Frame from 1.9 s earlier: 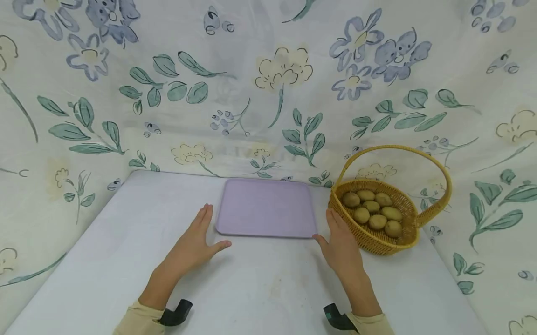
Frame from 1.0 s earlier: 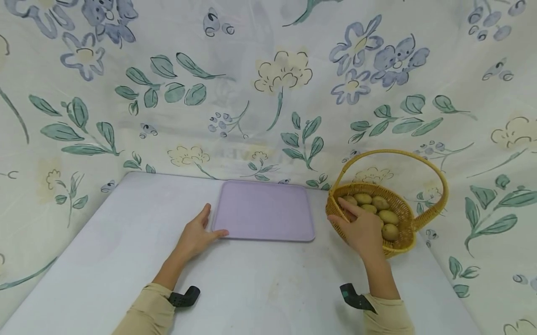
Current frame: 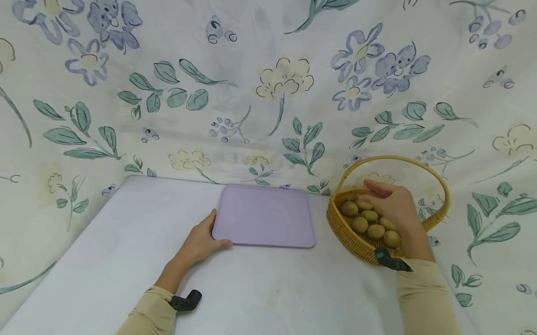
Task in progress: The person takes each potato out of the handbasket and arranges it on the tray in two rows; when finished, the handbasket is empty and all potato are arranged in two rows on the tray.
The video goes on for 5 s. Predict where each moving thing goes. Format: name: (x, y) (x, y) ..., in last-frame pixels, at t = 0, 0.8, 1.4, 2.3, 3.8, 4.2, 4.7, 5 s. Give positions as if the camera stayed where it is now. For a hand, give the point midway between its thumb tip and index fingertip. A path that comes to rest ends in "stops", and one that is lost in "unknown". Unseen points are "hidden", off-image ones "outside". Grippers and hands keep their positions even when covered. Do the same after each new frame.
right hand: (357, 188) (354, 191) (350, 196) (343, 200) (343, 203) stops

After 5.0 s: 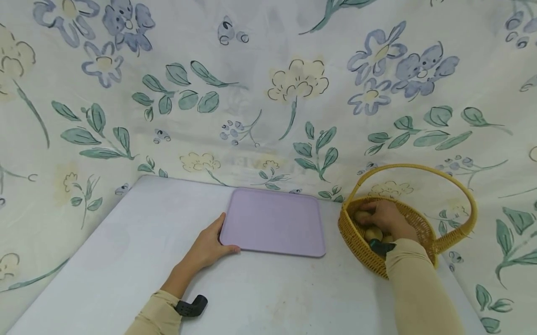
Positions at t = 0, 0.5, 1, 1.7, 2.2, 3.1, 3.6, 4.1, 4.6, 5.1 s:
yellow-brown potato: (362, 218) (362, 217) (362, 217) (365, 208) (368, 209) (353, 210) (320, 203) (294, 202) (283, 198) (268, 192)
right hand: (354, 215) (353, 215) (353, 215) (358, 205) (359, 206) (346, 208) (314, 201) (287, 200) (277, 195) (261, 190)

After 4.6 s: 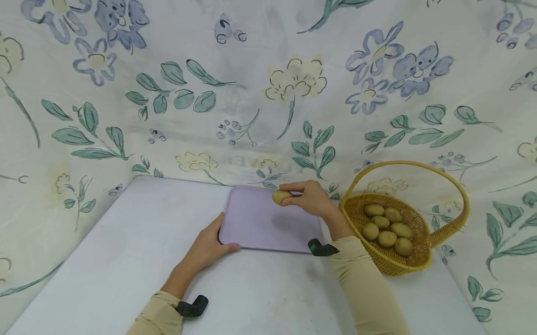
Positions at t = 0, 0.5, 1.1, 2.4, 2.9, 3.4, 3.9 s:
yellow-brown potato: (281, 197) (267, 191) (258, 192) (247, 194) (242, 192) stops
right hand: (275, 194) (259, 189) (251, 190) (240, 190) (235, 188) (235, 188) (230, 190)

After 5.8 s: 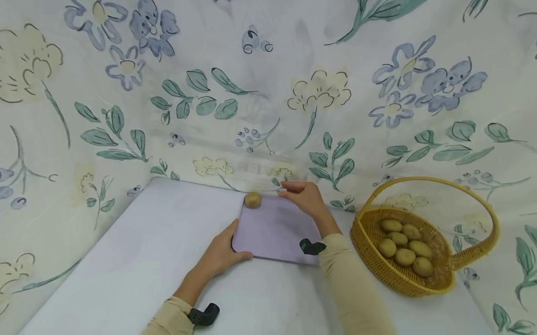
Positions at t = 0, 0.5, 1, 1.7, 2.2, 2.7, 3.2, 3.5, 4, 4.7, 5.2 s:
right hand: (275, 189) (293, 195) (326, 211) (377, 230) (381, 235) (383, 240) (380, 241) (378, 244) (376, 248) (375, 249) (378, 236)

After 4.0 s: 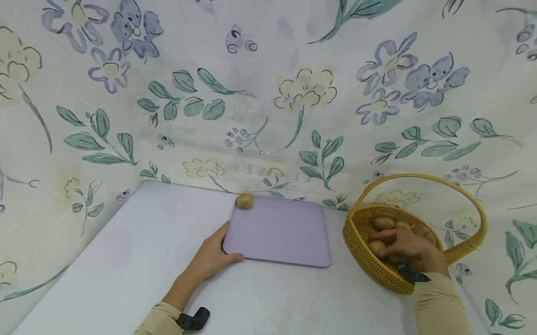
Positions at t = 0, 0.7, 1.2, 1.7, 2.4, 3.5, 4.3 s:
yellow-brown potato: (377, 248) (377, 247) (378, 236) (381, 225) (364, 217) (319, 200) (288, 197)
right hand: (368, 245) (368, 246) (370, 234) (372, 223) (358, 213) (312, 199) (283, 195)

